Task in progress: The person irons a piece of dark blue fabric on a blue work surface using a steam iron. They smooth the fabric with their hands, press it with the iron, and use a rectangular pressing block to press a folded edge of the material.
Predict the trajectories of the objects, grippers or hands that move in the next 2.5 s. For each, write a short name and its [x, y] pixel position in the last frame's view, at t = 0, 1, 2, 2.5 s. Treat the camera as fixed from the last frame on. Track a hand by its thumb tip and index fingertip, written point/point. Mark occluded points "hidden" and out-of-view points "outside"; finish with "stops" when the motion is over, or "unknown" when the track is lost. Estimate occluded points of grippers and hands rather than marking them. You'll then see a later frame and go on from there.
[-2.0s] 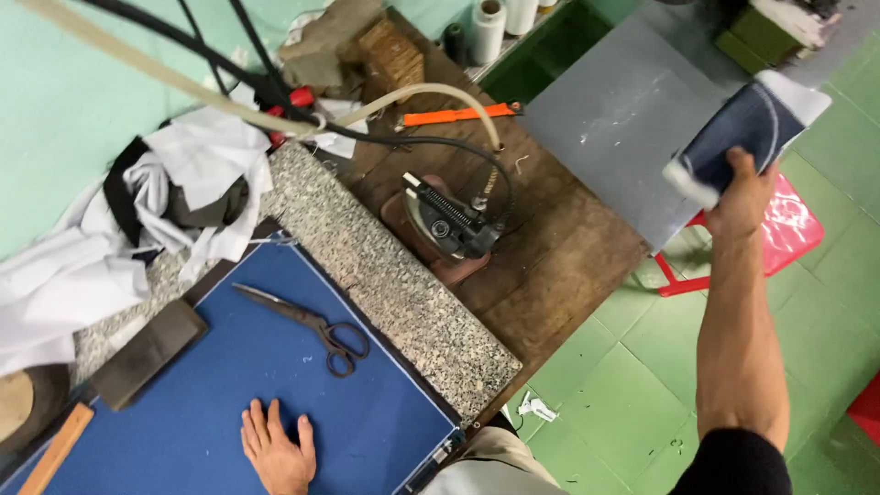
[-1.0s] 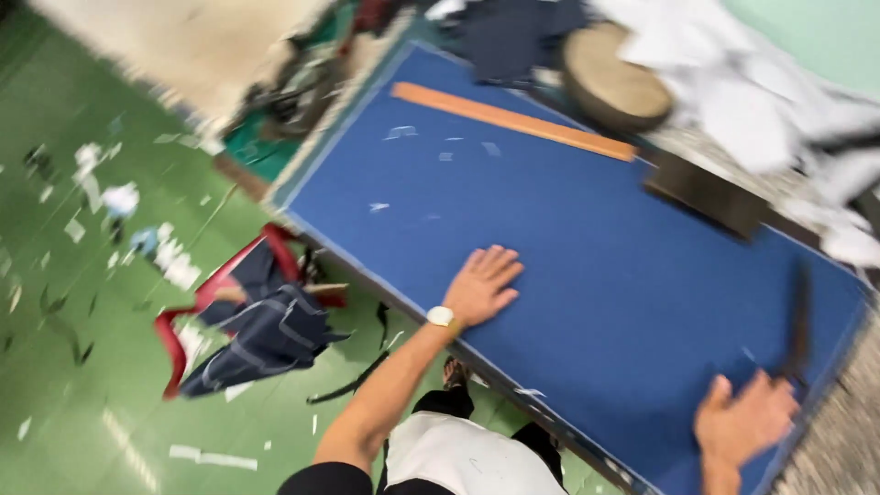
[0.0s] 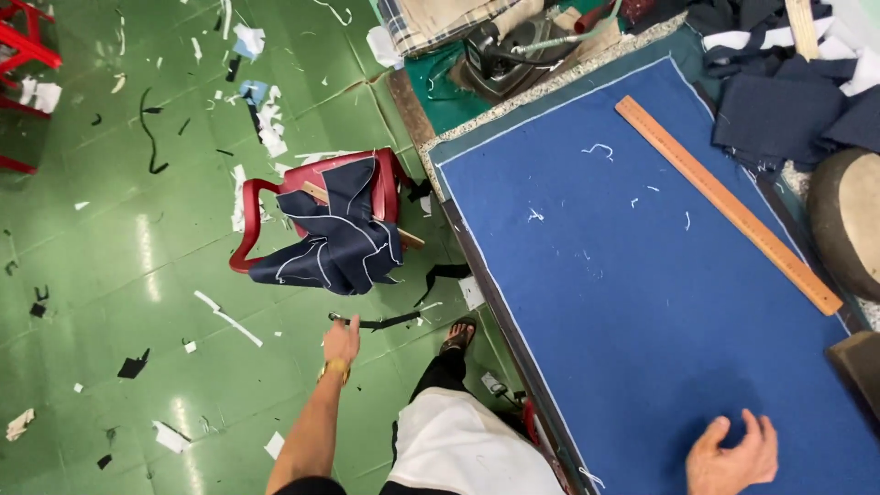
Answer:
dark blue trouser fabric panel: [344, 247] [338, 244] [777, 363] [724, 320]
left hand: [356, 313]/[348, 323] [351, 264]/[349, 280] outside/[702, 486] [587, 202]/[597, 172]
right hand: [728, 418]/[747, 415] [684, 406]/[683, 396] outside outside

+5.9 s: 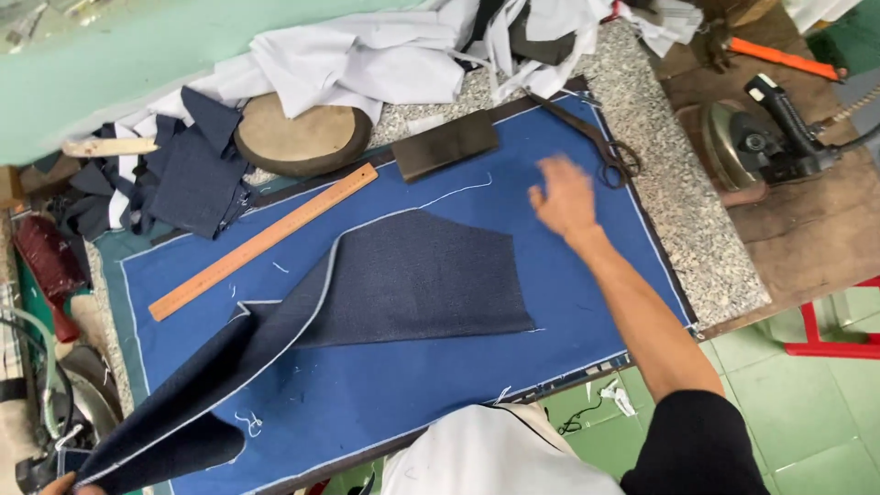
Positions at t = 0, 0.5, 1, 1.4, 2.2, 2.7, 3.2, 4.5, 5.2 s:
dark blue trouser fabric panel: hidden [351, 289] [392, 218] [400, 291] [388, 305] [404, 280] [410, 279] [381, 309] [381, 309]
wooden ruler: [264, 242] [264, 242] [264, 242] [264, 242] [269, 241] [231, 242] stops
right hand: [532, 188]/[538, 160] [514, 191]/[517, 201] [695, 167]/[670, 142] [619, 264]/[604, 255] [461, 330]/[460, 303] [553, 326]/[576, 302] [574, 296]/[603, 280] [581, 212]/[600, 184] [532, 231]/[535, 191]

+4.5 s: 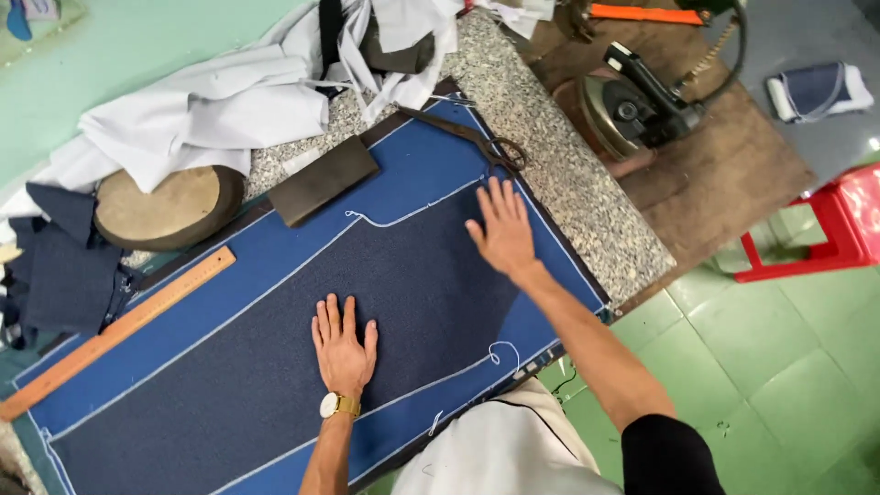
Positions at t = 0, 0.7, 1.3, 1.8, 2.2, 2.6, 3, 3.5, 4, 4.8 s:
steam iron with black handle: [637, 110] [637, 110] [638, 105] [660, 133] [512, 264] [361, 345] [362, 267] [498, 217] [389, 272] [365, 367]
left hand: [374, 322]/[350, 299] [373, 322]/[352, 297] [373, 318]/[353, 294] [371, 318]/[351, 294] [371, 320]/[352, 298] [233, 385]/[198, 378] [229, 388]/[198, 379] [230, 388]/[198, 378] [229, 388]/[194, 379] [150, 440]/[123, 425]
right hand: [466, 224]/[478, 190] [420, 255]/[415, 213] [631, 88]/[647, 64] [648, 101]/[664, 113] [470, 269]/[495, 236] [296, 377]/[318, 353] [313, 263]/[337, 249] [466, 191]/[490, 192] [339, 266]/[369, 251] [306, 370]/[338, 359]

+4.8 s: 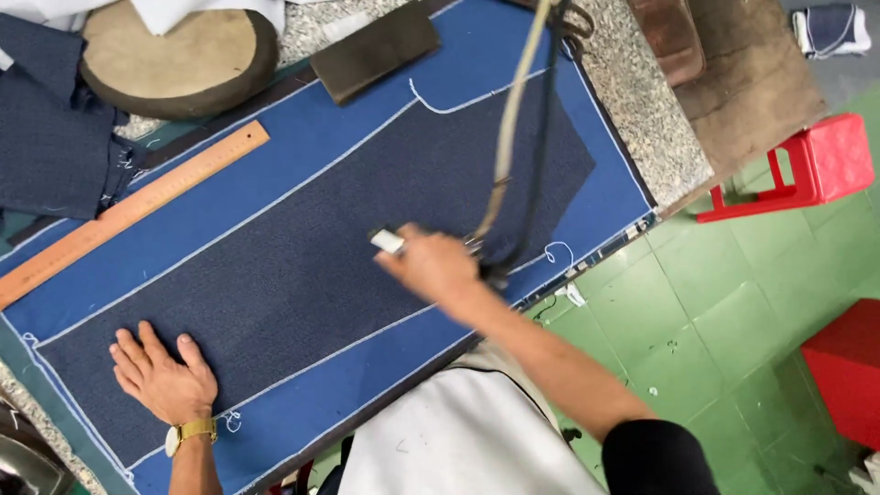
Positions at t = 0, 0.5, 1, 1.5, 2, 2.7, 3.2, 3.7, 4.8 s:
steam iron with black handle: [433, 258] [584, 174] [439, 247] [485, 141] [592, 129] [306, 233] [316, 329] [512, 188] [333, 304]
right hand: [379, 257]/[407, 248] [560, 130]/[584, 143] [383, 269]/[404, 247] [448, 114]/[465, 112] [574, 71]/[611, 87] [231, 244]/[260, 224] [262, 397]/[283, 361] [493, 160]/[509, 175] [267, 352]/[299, 323]

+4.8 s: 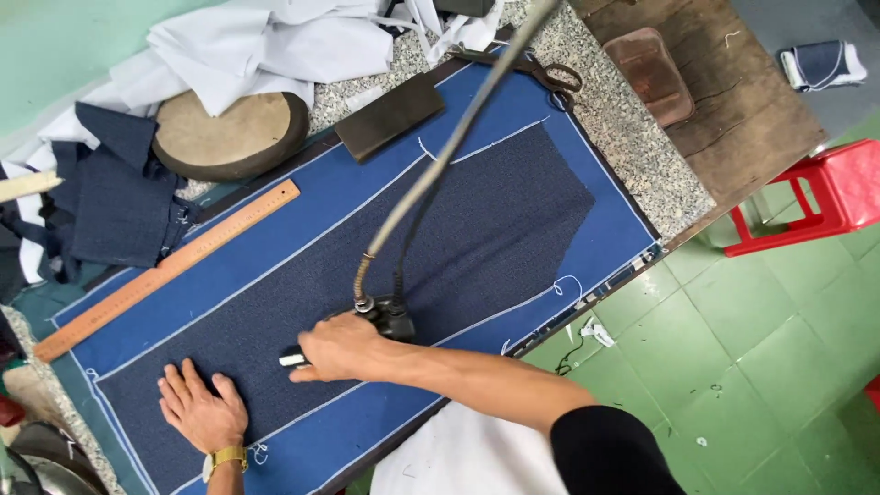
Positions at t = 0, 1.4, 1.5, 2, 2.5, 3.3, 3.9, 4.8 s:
steam iron with black handle: [351, 337] [513, 259] [474, 289] [372, 352] [525, 264] [626, 243] [701, 78] [688, 72]
left hand: [217, 376]/[185, 361] [218, 378]/[186, 365] [219, 376]/[187, 363] [221, 373]/[188, 361] [221, 377]/[190, 360] [397, 261]/[371, 248] stops
right hand: [291, 380]/[320, 354] [460, 272]/[474, 266] [424, 318]/[435, 306] [315, 392]/[341, 376] [481, 255]/[504, 254] [590, 226]/[607, 234] [673, 36]/[704, 53] [568, 96]/[554, 81]

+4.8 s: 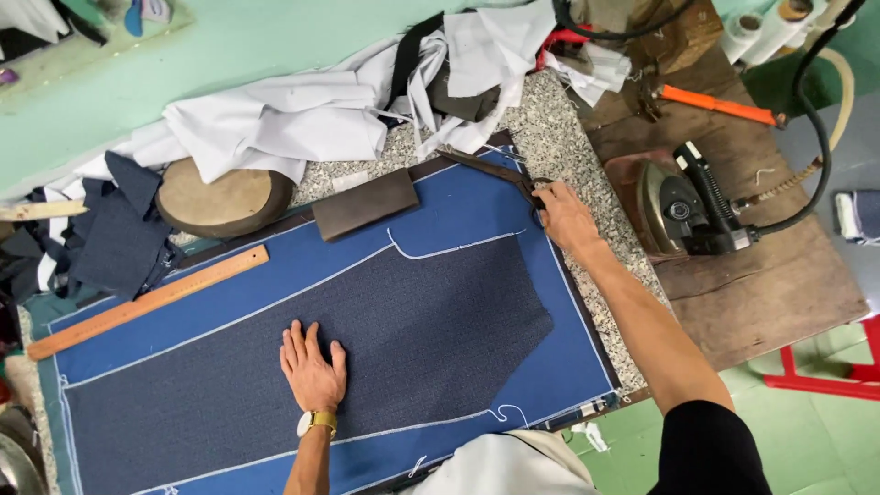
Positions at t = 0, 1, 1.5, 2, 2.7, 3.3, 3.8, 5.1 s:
large black tailor's scissors: [516, 180] [507, 267] [470, 243] [497, 253] [510, 469] outside outside [505, 198]
left hand: [335, 345]/[315, 325] [338, 343]/[317, 325] [339, 345]/[318, 326] [339, 344]/[317, 326] [332, 355]/[320, 334] [335, 358]/[328, 338] [337, 360]/[328, 339] [308, 464]/[305, 456]
right hand: [545, 213]/[535, 194] [507, 287]/[514, 268] [483, 269]/[487, 246] [495, 276]/[507, 254] outside/[503, 485] outside outside [465, 257]/[469, 225]

